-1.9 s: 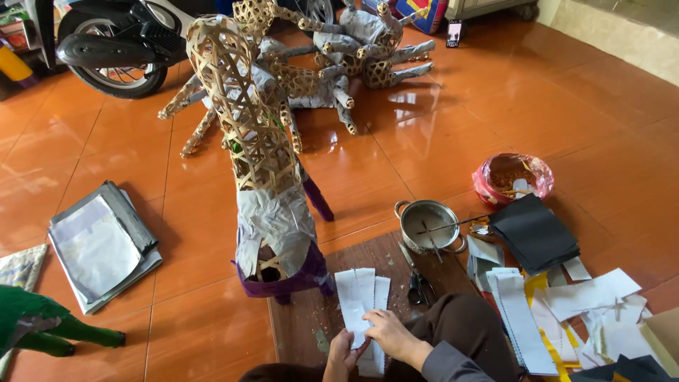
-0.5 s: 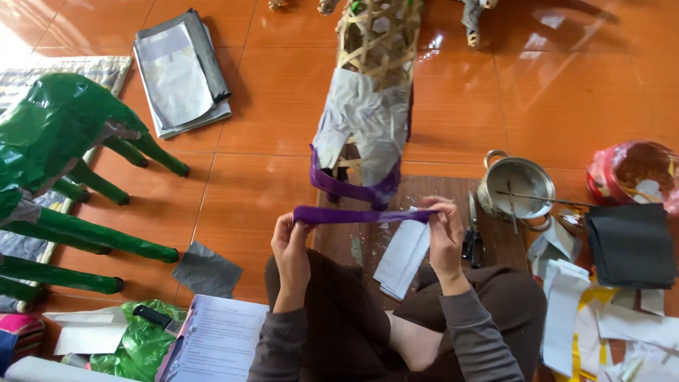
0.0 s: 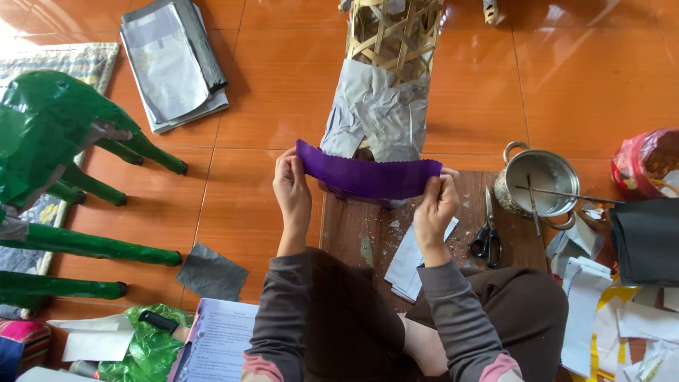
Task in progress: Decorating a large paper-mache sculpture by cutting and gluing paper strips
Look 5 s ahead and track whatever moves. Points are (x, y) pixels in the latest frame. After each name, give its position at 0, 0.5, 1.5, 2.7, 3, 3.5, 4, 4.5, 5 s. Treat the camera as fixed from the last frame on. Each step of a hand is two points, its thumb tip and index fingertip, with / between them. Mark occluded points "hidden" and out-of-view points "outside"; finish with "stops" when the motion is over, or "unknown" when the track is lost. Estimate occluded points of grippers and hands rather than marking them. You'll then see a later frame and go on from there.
purple paper strip with white back: (410, 260) (410, 260) (410, 260) (410, 260) (410, 260) (419, 235) (420, 246) (417, 237) (416, 228)
wooden glue stick: (533, 204) (533, 204) (533, 204) (533, 204) (533, 204) (533, 204) (536, 190) (519, 193) (506, 194)
left hand: (293, 157)/(305, 162) (296, 156)/(313, 159) (313, 149)/(319, 162) (321, 166)/(323, 138) (303, 164)/(303, 133) (398, 267)/(383, 254) (396, 265)/(387, 249) (398, 261)/(389, 250) (404, 245)/(399, 244)
right hand: (438, 176)/(424, 191) (435, 164)/(418, 181) (423, 165)/(423, 143) (409, 181)/(417, 147) (429, 175)/(425, 138) (415, 251)/(415, 238) (535, 216)/(534, 208) (513, 221)/(509, 221) (517, 223)/(507, 215)

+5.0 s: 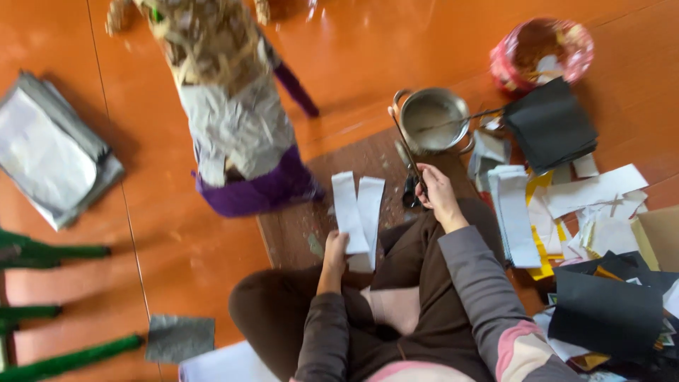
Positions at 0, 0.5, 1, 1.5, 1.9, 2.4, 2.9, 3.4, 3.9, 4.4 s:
wooden glue stick: (406, 149) (345, 198) (346, 194) (354, 193) (368, 259) (388, 261) (421, 136) (430, 143) stops
right hand: (426, 170)/(416, 167) (377, 216)/(364, 205) (373, 215)/(364, 206) (378, 213)/(372, 204) (398, 281)/(391, 270) (419, 287)/(407, 276) (428, 162)/(425, 158) (369, 249)/(362, 248) (362, 237)/(363, 237) (360, 247)/(350, 222)

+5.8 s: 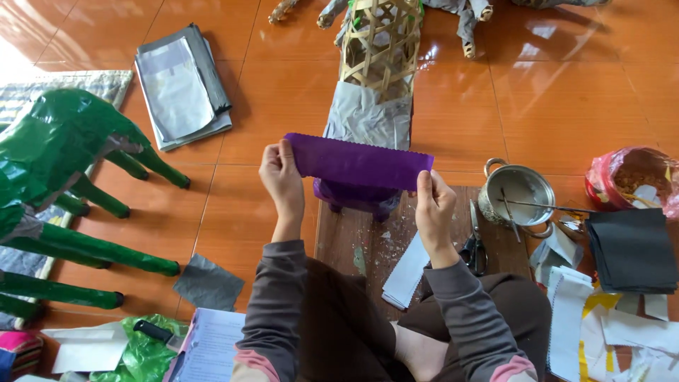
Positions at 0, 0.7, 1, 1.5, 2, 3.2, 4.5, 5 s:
left hand: (279, 142)/(289, 155) (305, 145)/(308, 157) (313, 145)/(313, 157) (312, 148)/(314, 163) (310, 150)/(313, 164) (322, 154)/(327, 149) (327, 158)/(322, 142) (383, 261)/(387, 262)
right hand: (427, 175)/(413, 195) (416, 168)/(409, 184) (409, 168)/(403, 182) (410, 168)/(405, 182) (420, 160)/(411, 164) (408, 148)/(402, 132) (410, 198)/(421, 168) (541, 270)/(544, 262)

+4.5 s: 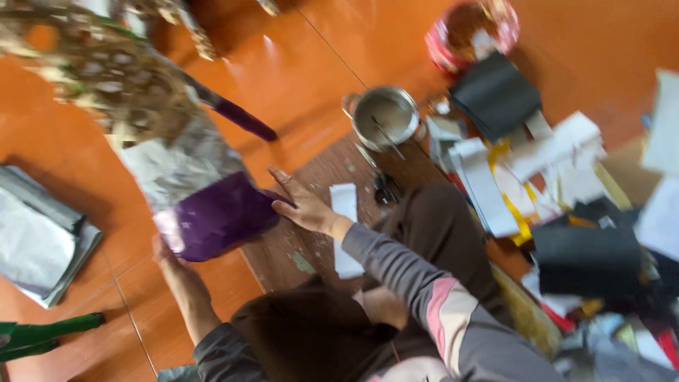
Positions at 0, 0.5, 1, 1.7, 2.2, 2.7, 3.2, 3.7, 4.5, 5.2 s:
grey paper piece: (446, 133) (446, 133) (449, 134) (471, 150) (333, 237) (349, 243) (355, 243) (359, 236) (333, 240) (339, 245)
left hand: (162, 233)/(152, 217) (312, 257)/(318, 254) (320, 257)/(324, 254) (326, 248)/(333, 245) (335, 239)/(337, 239) (339, 241)/(344, 234) (340, 241)/(339, 247) (347, 245)/(348, 240) (313, 236)/(340, 231) (318, 237)/(326, 231)
right hand: (273, 205)/(267, 168) (426, 176)/(423, 168) (443, 164)/(453, 161) (478, 151)/(477, 158) (343, 267)/(345, 259) (352, 225)/(356, 225) (350, 221)/(351, 214) (357, 214)/(358, 212) (348, 243)/(345, 240) (401, 146)/(390, 132)

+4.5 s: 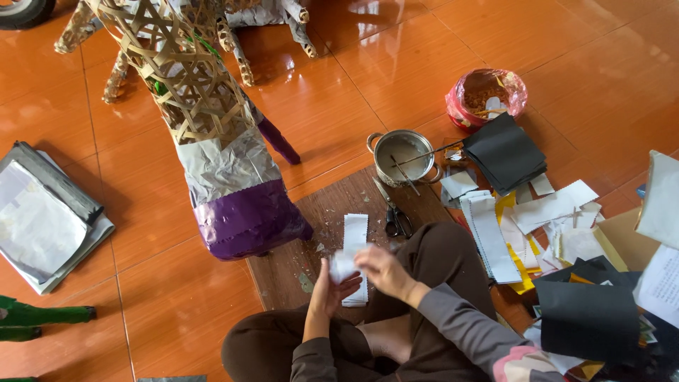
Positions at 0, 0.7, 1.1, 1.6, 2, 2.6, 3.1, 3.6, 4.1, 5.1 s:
wooden glue stick: (405, 175) (399, 167) (390, 179) (388, 183) (380, 188) (334, 278) (349, 274) (344, 303) (354, 292) (350, 277)
grey paper piece: (344, 265) (346, 273) (347, 270) (339, 268) (329, 266) (332, 269) (320, 263) (308, 267) (310, 265) (329, 271)
left hand: (323, 259)/(348, 259) (327, 262)/(335, 257) (327, 257)/(331, 252) (311, 268)/(311, 260) (303, 260)/(313, 251) (329, 280)/(313, 257) (302, 268)/(298, 251) (282, 268)/(281, 255) (309, 268)/(305, 262) (320, 273)/(316, 259)
right hand: (358, 270)/(356, 266) (415, 188)/(406, 174) (397, 202)/(400, 193) (401, 209)/(396, 199) (393, 213)/(384, 211) (370, 295)/(359, 289) (380, 288)/(369, 277) (382, 318)/(373, 313) (388, 309)/(379, 303) (383, 297)/(376, 289)

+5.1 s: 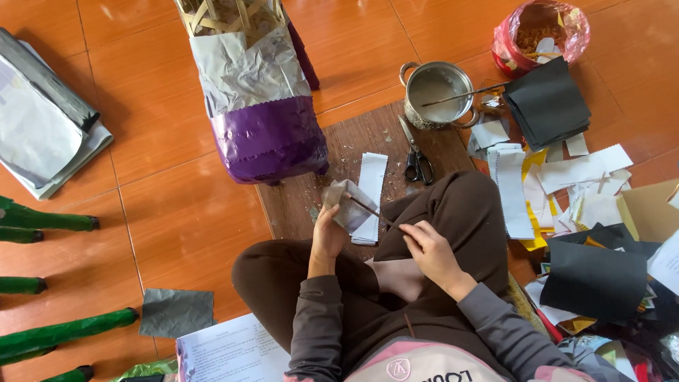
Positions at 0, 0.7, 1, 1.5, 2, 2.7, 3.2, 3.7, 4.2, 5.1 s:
wooden glue stick: (373, 212) (370, 203) (372, 208) (361, 229) (445, 110) (435, 108) stops
grey paper piece: (349, 205) (342, 207) (339, 206) (342, 209) (348, 206) (383, 182) (341, 64) outside (266, 6) (268, 27)
left hand: (338, 206)/(335, 191) (339, 206)/(337, 196) (328, 198)/(335, 187) (319, 198)/(335, 182) (325, 190)/(341, 190) (339, 190)/(346, 171) (333, 90)/(317, 39) (263, 8)/outside (261, 8)/outside (255, 12)/outside
right hand: (404, 236)/(398, 226) (402, 227)/(395, 217) (404, 229)/(397, 220) (390, 250)/(383, 243) (462, 137)/(459, 132) (400, 162)/(402, 162) (351, 36)/(343, 33) outside (265, 3)/outside (282, 34)/(265, 32)

